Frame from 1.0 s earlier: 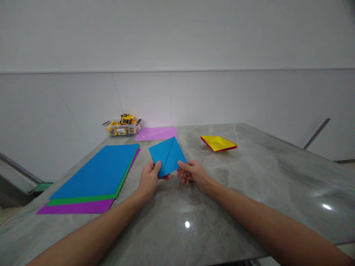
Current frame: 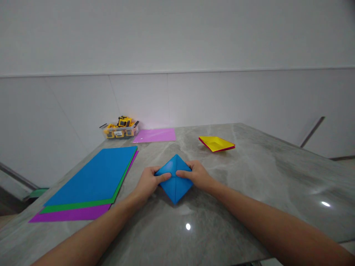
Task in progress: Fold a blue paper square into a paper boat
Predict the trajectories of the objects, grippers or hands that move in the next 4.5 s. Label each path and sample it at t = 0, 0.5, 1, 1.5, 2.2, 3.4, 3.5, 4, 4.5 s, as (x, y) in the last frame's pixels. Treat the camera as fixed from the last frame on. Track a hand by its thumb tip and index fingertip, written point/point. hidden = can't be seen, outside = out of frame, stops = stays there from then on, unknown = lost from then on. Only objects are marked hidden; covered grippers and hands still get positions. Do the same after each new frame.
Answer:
folded blue origami paper: (176, 179) (170, 178) (167, 178) (168, 177) (171, 184) (170, 173) (170, 173) (170, 179) (169, 178)
left hand: (173, 174)/(169, 177) (173, 174)/(171, 170) (167, 165)/(165, 169) (161, 161)/(160, 166) (165, 168)/(159, 178) (170, 170)/(168, 170) (172, 172)/(170, 169) (173, 175)/(169, 172) (170, 170)/(168, 170)
right hand: (176, 173)/(179, 176) (170, 179)/(169, 177) (171, 182)/(168, 178) (170, 183)/(172, 180) (172, 177)/(181, 183) (172, 178)/(175, 179) (172, 178)/(177, 179) (174, 184)/(171, 180) (176, 184)/(176, 184)

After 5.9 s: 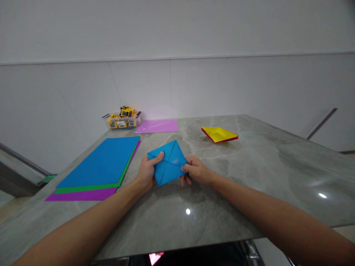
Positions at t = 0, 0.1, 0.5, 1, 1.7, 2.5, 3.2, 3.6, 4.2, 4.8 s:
folded blue origami paper: (168, 163) (168, 163) (167, 161) (166, 160) (166, 160) (168, 157) (179, 178) (178, 178) (179, 182) (181, 179)
left hand: (166, 153)/(167, 153) (166, 153)/(167, 154) (165, 151)/(166, 151) (164, 150)/(164, 150) (162, 150)/(162, 148) (162, 151)/(156, 142) (174, 166)/(163, 177) (172, 163)/(163, 173) (173, 166)/(165, 177) (175, 164)/(177, 164)
right hand: (181, 171)/(182, 177) (182, 171)/(183, 176) (183, 170)/(182, 174) (182, 170)/(180, 172) (184, 168)/(182, 171) (186, 165)/(186, 169) (180, 161)/(184, 168) (178, 163)/(172, 155) (177, 165)/(168, 157) (179, 161)/(171, 155)

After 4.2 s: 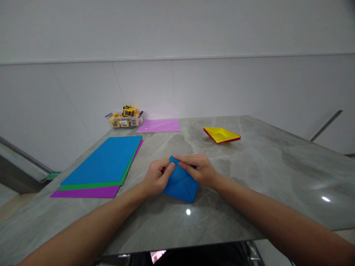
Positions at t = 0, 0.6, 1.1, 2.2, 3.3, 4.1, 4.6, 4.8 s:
folded blue origami paper: (181, 182) (183, 179) (183, 178) (167, 157) (176, 156) (179, 155) stops
left hand: (175, 166)/(167, 176) (178, 163)/(179, 163) (178, 163)/(178, 156) (153, 147)/(153, 147) (176, 160)/(170, 175) (174, 168)/(178, 176) (182, 173)/(173, 182) (183, 170)/(171, 181)
right hand: (180, 164)/(171, 157) (182, 160)/(174, 154) (181, 163)/(173, 152) (176, 162)/(180, 167) (177, 163)/(179, 159) (185, 155)/(186, 157) (186, 152)/(185, 153) (181, 159)/(183, 152)

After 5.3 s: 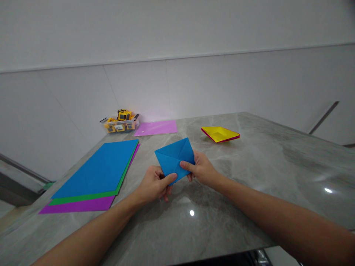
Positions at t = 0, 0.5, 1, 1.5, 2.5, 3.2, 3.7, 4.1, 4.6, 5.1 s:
folded blue origami paper: (176, 159) (173, 163) (172, 161) (171, 159) (166, 160) (166, 162) (167, 163) (172, 165) (169, 168) (171, 172)
left hand: (180, 175)/(170, 193) (179, 175)/(178, 180) (177, 172)/(173, 182) (173, 171)/(165, 186) (172, 162)/(168, 159) (160, 151)/(151, 159) (136, 147)/(133, 154) (152, 147)/(167, 159) (168, 161)/(169, 154) (170, 164)/(171, 154)
right hand: (178, 164)/(181, 161) (175, 166)/(179, 164) (178, 164)/(180, 168) (178, 167)/(181, 168) (177, 169)/(177, 174) (175, 170)/(179, 176) (175, 171)/(182, 179) (187, 158)/(177, 157) (185, 171)/(168, 167) (180, 180)/(166, 176)

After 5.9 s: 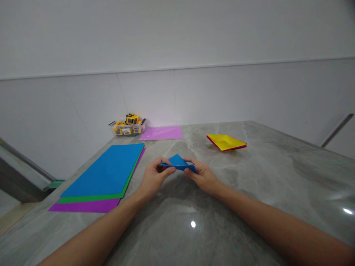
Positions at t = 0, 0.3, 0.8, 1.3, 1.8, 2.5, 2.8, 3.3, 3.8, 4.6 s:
folded blue origami paper: (177, 163) (177, 167) (181, 171) (185, 165) (185, 163) (186, 162) (184, 164) (184, 165) (185, 166) (182, 167)
left hand: (176, 169)/(171, 167) (177, 171)/(168, 171) (177, 170)/(164, 178) (173, 162)/(165, 170) (177, 167)/(168, 169) (172, 161)/(171, 158) (176, 167)/(177, 160) (168, 163)/(175, 162) (174, 167)/(178, 164) (178, 169)/(180, 176)
right hand: (184, 169)/(181, 174) (183, 176)/(184, 186) (182, 169)/(183, 179) (187, 163)/(189, 172) (186, 166)/(194, 179) (188, 163)/(192, 175) (186, 165)/(190, 177) stops

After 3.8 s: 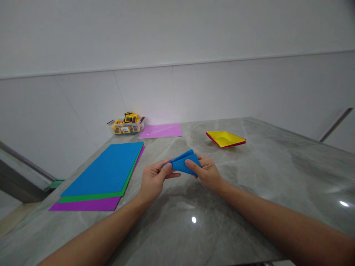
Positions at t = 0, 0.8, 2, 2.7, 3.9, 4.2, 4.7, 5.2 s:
folded blue origami paper: (184, 163) (182, 165) (182, 169) (181, 172) (184, 168) (183, 168) (178, 164) (176, 163)
left hand: (173, 164)/(177, 162) (177, 167)/(179, 173) (174, 172)/(166, 193) (165, 174)/(164, 191) (169, 170)/(163, 190) (172, 168)/(172, 176) (178, 168)/(177, 177) (177, 166)/(177, 181)
right hand: (186, 162)/(193, 176) (184, 163)/(190, 176) (186, 164)/(194, 179) (184, 167)/(190, 182) (187, 164)/(195, 179) (183, 166)/(194, 178) (182, 165)/(183, 156) (182, 166)/(187, 167)

